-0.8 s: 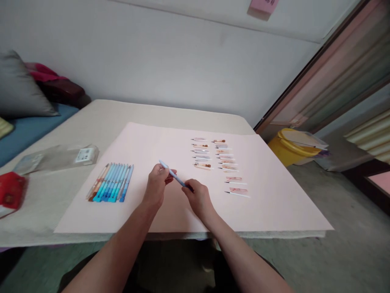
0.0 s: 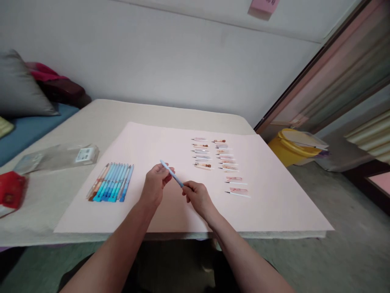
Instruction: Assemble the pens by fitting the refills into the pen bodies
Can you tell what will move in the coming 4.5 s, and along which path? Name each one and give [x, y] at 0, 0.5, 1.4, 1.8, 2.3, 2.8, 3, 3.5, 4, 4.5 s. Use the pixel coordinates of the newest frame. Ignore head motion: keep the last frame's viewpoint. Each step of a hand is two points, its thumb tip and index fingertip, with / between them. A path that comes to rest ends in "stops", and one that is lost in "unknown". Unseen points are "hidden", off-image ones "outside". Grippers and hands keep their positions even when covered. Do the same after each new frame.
blue pen: [174, 176] [173, 177] [174, 180] [173, 180] [174, 180] [173, 178] [172, 177] [166, 180] hidden hidden
left hand: [170, 168]/[170, 165] [171, 169]/[169, 165] [170, 168]/[167, 163] [171, 169]/[167, 167] [172, 169]/[166, 162] [167, 168]/[165, 168] [167, 169]/[166, 167] [166, 168]/[164, 167] [139, 169]/[139, 170] [135, 170]/[134, 172]
right hand: [184, 187]/[181, 193] [183, 189]/[181, 192] [180, 188]/[177, 193] [179, 189]/[179, 195] [179, 189]/[178, 195] [185, 189]/[180, 179] [184, 188]/[181, 180] [176, 195]/[173, 189] [179, 193]/[176, 191] [181, 191]/[178, 189]

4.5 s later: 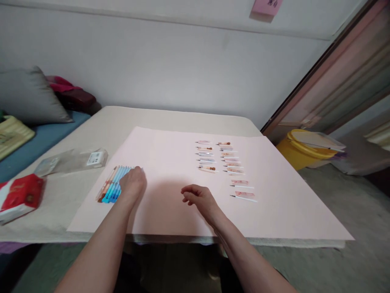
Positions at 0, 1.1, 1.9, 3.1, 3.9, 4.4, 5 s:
peach pen front section: [204, 166] [204, 166] [204, 166] [180, 183] [171, 174] [164, 170] [168, 171]
white pen refill: [208, 171] [208, 171] [208, 171] [204, 170] [193, 175] [181, 182] [182, 181]
left hand: [141, 173]/[140, 175] [163, 187]/[159, 182] [187, 190]/[185, 181] [183, 179]/[183, 181] [173, 172]/[172, 173] [164, 168]/[164, 168] [169, 167]/[169, 169]
right hand: [184, 193]/[181, 192] [187, 189]/[185, 190] [211, 178]/[209, 174] [205, 176]/[203, 173] [200, 181]/[200, 181] [190, 188]/[189, 190] [194, 189]/[189, 190]

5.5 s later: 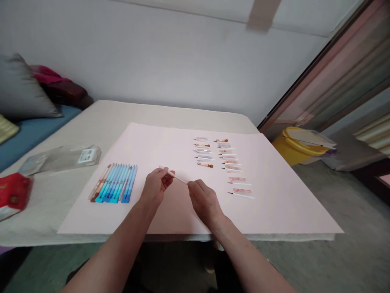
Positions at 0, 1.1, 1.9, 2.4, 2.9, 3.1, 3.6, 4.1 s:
peach pen front section: [167, 171] [177, 176] [176, 180] [173, 177] [164, 173] [158, 170] [160, 169] [167, 169]
white pen refill: [179, 179] [182, 180] [181, 182] [179, 180] [171, 174] [167, 172] [169, 173] hidden
peach pen barrel with brown end: [206, 164] [206, 164] [206, 164] [203, 164] [191, 173] [184, 178] [184, 180] [186, 183]
left hand: [169, 168]/[169, 170] [180, 174]/[181, 179] [179, 178]/[178, 180] [175, 174]/[175, 176] [167, 172]/[166, 172] [162, 169]/[161, 170] [165, 168]/[163, 170] [171, 168]/[171, 171]
right hand: [193, 188]/[187, 189] [187, 185]/[189, 185] [182, 187]/[185, 183] [207, 173]/[207, 164] [197, 176]/[195, 176] [190, 181]/[188, 182] [190, 183]/[188, 184] [190, 185]/[188, 187]

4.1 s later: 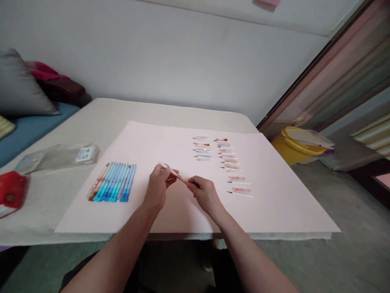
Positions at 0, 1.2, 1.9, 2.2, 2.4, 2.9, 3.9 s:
peach pen barrel with brown end: [185, 181] [179, 182] [175, 185] stops
left hand: [170, 167]/[170, 170] [171, 165]/[174, 169] [169, 166]/[169, 169] [168, 166]/[169, 163] [169, 166]/[168, 166] [169, 167]/[166, 164] [171, 168]/[164, 162]
right hand: [189, 184]/[187, 186] [181, 184]/[180, 190] [178, 186]/[177, 192] stops

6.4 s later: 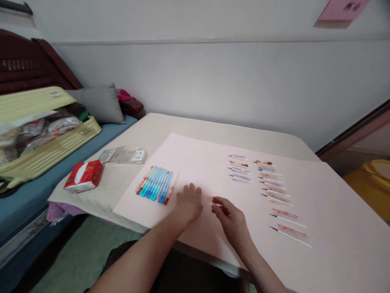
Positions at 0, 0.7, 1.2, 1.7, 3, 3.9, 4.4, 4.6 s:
small translucent pen tip: hidden hidden hidden hidden [211, 188] [206, 184] [198, 177] [198, 177]
white pen refill: [241, 177] [241, 177] [241, 177] [241, 177] [243, 175] [233, 178] [221, 179] [220, 181]
left hand: [201, 204]/[200, 190] [193, 192]/[189, 185] [204, 199]/[202, 192] [218, 204]/[216, 197] [210, 186]/[210, 185] [205, 183]/[204, 182] [197, 176]/[197, 175] [198, 176]/[198, 174]
right hand: [214, 204]/[213, 199] [213, 205]/[211, 201] [220, 199]/[217, 193] [234, 188]/[237, 178] [237, 186]/[239, 179] [241, 187]/[238, 186] [231, 192]/[226, 192] [229, 193]/[223, 192]

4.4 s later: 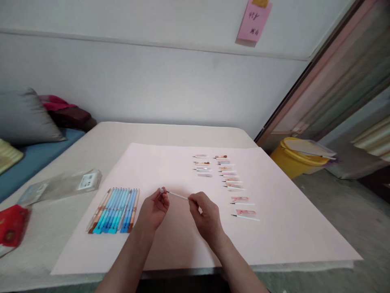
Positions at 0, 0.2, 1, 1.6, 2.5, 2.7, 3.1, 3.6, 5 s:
pale lavender pen barrel: [205, 175] [205, 175] [205, 175] [205, 175] [205, 175] [205, 175] [205, 175] [204, 174] [200, 185]
left hand: [162, 190]/[162, 188] [163, 190]/[163, 188] [165, 189]/[165, 188] [167, 189]/[167, 189] [173, 193]/[171, 192] [168, 192]/[167, 192] [168, 193]/[167, 192] [170, 195]/[169, 194] [166, 192]/[164, 192]
right hand: [192, 202]/[187, 203] [191, 203]/[185, 204] [189, 204]/[184, 205] [187, 204]/[184, 207] [183, 203]/[180, 205] [183, 198]/[183, 196] [204, 186]/[204, 179] [206, 183]/[207, 175] [200, 187]/[202, 186]

